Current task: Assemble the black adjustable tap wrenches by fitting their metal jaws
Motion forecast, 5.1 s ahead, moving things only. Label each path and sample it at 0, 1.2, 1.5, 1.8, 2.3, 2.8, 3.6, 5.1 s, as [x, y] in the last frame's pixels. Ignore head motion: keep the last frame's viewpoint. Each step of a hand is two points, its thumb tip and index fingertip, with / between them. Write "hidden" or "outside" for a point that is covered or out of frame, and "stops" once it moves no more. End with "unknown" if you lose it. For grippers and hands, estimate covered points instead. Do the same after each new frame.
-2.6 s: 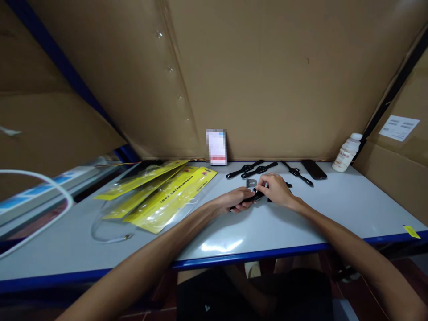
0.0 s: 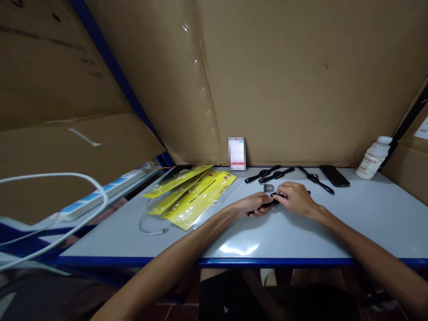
right hand: [275, 196]/[278, 198] [275, 194]/[276, 200] [273, 194]/[275, 201] [274, 194]/[278, 203] [273, 193]/[276, 202] [282, 185]/[280, 190] [282, 193]/[275, 191] [281, 201]/[284, 202]

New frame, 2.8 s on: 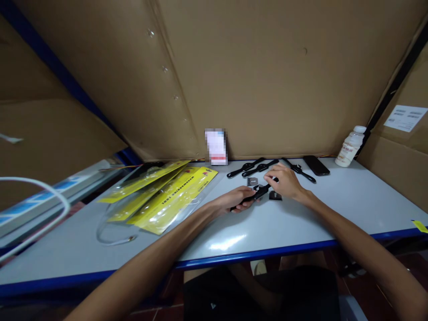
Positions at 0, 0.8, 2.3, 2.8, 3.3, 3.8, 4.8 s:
black tap wrench: [259, 193] [260, 195] [262, 197] [264, 196] [262, 197] [261, 202] [260, 207]
left hand: [258, 192]/[257, 200] [260, 191]/[252, 200] [262, 198]/[250, 203] [261, 198]/[251, 203] [261, 199]/[252, 203] [261, 203]/[251, 206] [260, 208]/[247, 209]
right hand: [266, 178]/[264, 182] [266, 186]/[259, 184] [265, 193]/[269, 194] [261, 191]/[261, 190] [258, 191]/[263, 195] [262, 200]/[255, 196] [259, 208]/[257, 204]

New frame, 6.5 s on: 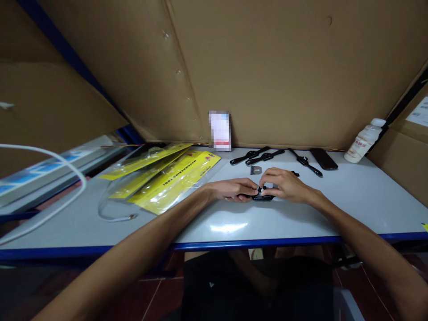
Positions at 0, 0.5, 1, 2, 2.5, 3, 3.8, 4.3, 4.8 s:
black tap wrench: [263, 193] [265, 185] [300, 159] [296, 160] stops
black tap wrench: [266, 157] [266, 157] [266, 157] [266, 157] [266, 157] [266, 157] [271, 155] [267, 156] [252, 156]
left hand: [261, 197]/[252, 198] [255, 169]/[255, 185] [245, 164]/[245, 170] [243, 161]/[246, 161] unknown
right hand: [261, 193]/[260, 190] [269, 171]/[279, 182] [301, 161]/[307, 163] [298, 159]/[297, 162] [296, 159]/[295, 162] [295, 160]/[295, 163] [293, 160]/[296, 163] [292, 161]/[295, 162] [295, 159]/[294, 162]

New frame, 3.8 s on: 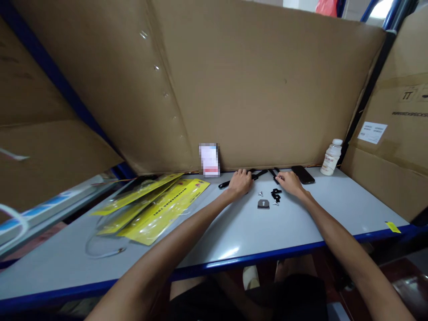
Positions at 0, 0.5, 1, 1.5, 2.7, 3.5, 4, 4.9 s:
black tap wrench: [255, 176] [252, 177] [237, 179] [229, 183] [243, 192] [244, 192] [247, 193] [237, 187]
small black clamp piece: [276, 192] [276, 192] [276, 192] [276, 192] [275, 191] [274, 183] [267, 178] hidden
left hand: [254, 181]/[252, 175] [256, 179]/[253, 175] [242, 176]/[245, 176] [230, 179]/[235, 181] [239, 183]/[246, 190] [244, 189]/[244, 195] [248, 187]/[247, 196] [238, 181]/[238, 190]
right hand: [275, 178]/[279, 181] [274, 179]/[278, 179] [276, 177]/[277, 180] [276, 177]/[276, 180] [278, 194]/[275, 191] [275, 187]/[275, 184] [267, 180]/[265, 177] [262, 210]/[263, 199]

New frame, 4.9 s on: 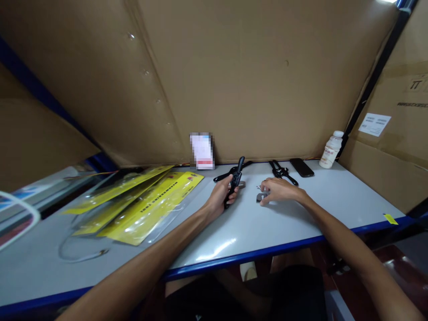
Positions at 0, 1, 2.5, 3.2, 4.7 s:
black tap wrench: [235, 180] [240, 181] [245, 180] [250, 185] [249, 185]
slotted metal jaw plate: [261, 197] [266, 178] [252, 185] stops
left hand: [236, 174]/[236, 183] [241, 177]/[242, 184] [245, 182]/[248, 182] [251, 185]/[253, 190] [254, 187]/[250, 193]
right hand: [261, 204]/[262, 192] [262, 182]/[263, 182] [254, 186]/[259, 186] [253, 187]/[253, 189] [255, 190]/[257, 191]

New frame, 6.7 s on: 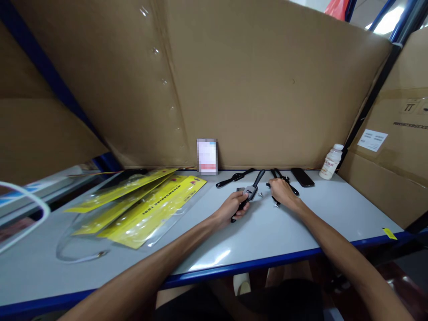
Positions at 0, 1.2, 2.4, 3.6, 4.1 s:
right hand: [266, 187]/[268, 186] [263, 196]/[247, 195] stops

